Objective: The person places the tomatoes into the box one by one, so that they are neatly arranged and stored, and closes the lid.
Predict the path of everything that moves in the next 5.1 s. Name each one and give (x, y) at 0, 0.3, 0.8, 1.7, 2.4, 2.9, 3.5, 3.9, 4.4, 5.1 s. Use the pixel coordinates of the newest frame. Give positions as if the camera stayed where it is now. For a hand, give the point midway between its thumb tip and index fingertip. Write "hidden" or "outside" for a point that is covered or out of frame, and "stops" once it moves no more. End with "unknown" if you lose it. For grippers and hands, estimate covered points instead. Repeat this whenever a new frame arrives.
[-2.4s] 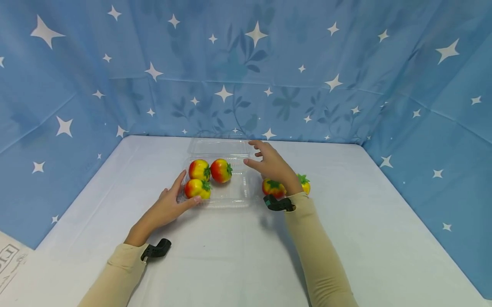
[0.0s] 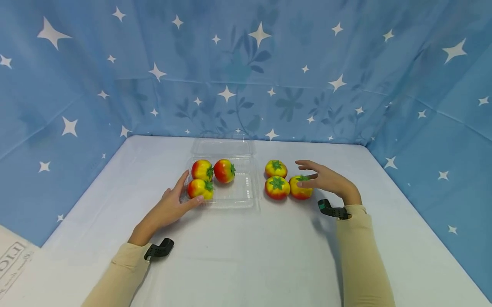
red and yellow tomato: (301, 188) (301, 188) (301, 187) (300, 168) (280, 159) (265, 162) (251, 165) (240, 173) (230, 180) (224, 186)
right hand: (300, 173) (298, 180) (298, 183) (299, 163) (276, 156) (261, 160) (248, 163) (236, 170) (226, 177) (223, 182)

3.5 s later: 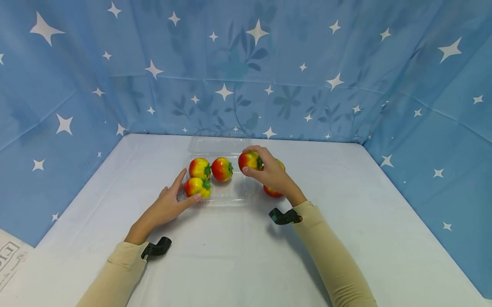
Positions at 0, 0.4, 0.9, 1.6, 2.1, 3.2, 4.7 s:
red and yellow tomato: (250, 163) (238, 171) (228, 179) (223, 184) stops
right hand: (247, 161) (235, 168) (224, 176) (221, 180) (221, 183) (223, 185) (233, 168)

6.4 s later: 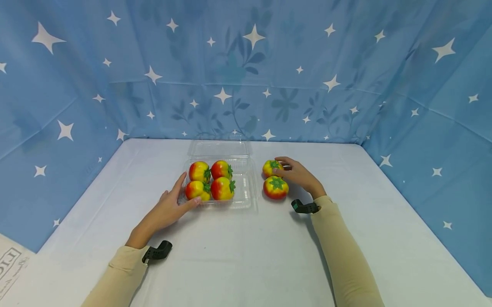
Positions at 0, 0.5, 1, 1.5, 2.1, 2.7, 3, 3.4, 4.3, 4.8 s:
red and yellow tomato: (273, 170) (276, 168) (281, 169) (282, 169) (286, 160) (280, 154) (273, 155) (262, 155) (244, 165) (242, 170)
right hand: (278, 165) (282, 165) (285, 165) (284, 166) (288, 155) (281, 149) (276, 149) (265, 148) (248, 160) (243, 166)

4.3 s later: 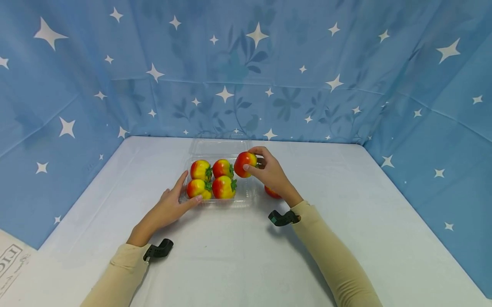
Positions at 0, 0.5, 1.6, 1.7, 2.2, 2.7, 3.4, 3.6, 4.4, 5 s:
right hand: (250, 159) (245, 165) (243, 170) (243, 171) (241, 171) (242, 169) (250, 163) (254, 163) (267, 177) (273, 188)

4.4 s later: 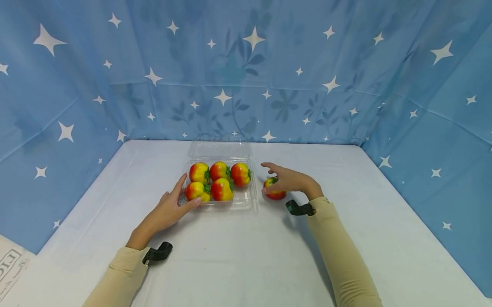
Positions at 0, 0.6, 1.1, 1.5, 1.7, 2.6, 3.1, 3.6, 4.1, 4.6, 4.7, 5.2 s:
red and yellow tomato: (274, 188) (274, 189) (273, 179) (271, 173) (269, 171) (253, 169) (246, 175) (244, 182) (242, 186) (242, 188) stops
right hand: (265, 178) (271, 190) (271, 180) (269, 172) (267, 170) (255, 167) (249, 173) (248, 180) (245, 185) stops

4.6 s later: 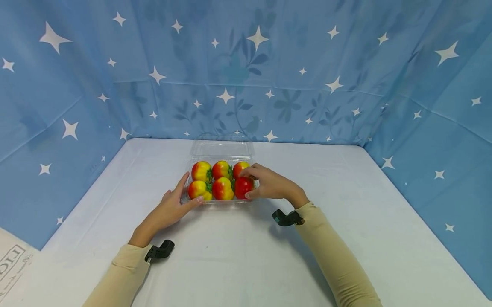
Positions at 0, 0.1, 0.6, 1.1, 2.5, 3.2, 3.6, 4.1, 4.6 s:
left hand: (198, 185) (198, 185) (198, 185) (198, 185) (199, 189) (199, 189) (199, 189) (194, 184) (186, 176)
right hand: (246, 188) (246, 188) (246, 187) (248, 177) (263, 160) (263, 163) (263, 167) (265, 169) (265, 170)

